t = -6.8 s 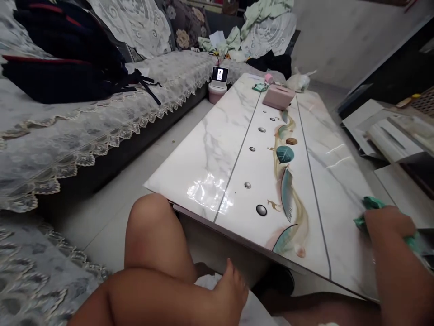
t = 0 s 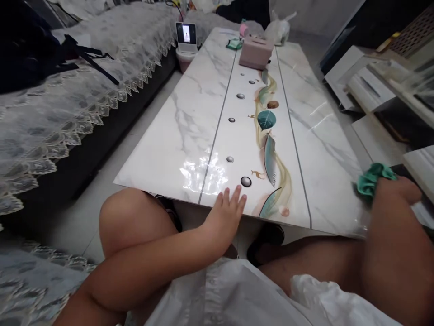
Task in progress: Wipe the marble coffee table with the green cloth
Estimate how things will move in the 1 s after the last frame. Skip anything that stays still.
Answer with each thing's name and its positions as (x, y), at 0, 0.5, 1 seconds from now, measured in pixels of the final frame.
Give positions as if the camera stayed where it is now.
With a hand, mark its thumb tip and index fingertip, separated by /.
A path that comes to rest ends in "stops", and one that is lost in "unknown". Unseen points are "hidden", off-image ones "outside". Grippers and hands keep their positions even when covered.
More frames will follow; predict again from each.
left hand: (233, 222)/(244, 198) (230, 219)/(236, 201) (242, 219)/(243, 203)

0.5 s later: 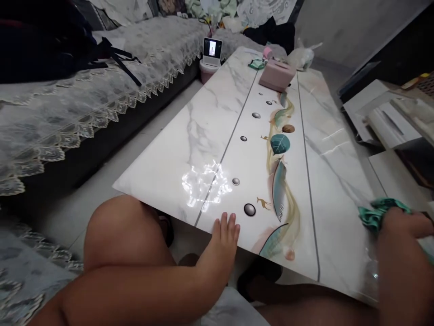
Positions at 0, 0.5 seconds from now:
left hand: (225, 246)/(235, 227) (238, 249)/(242, 231)

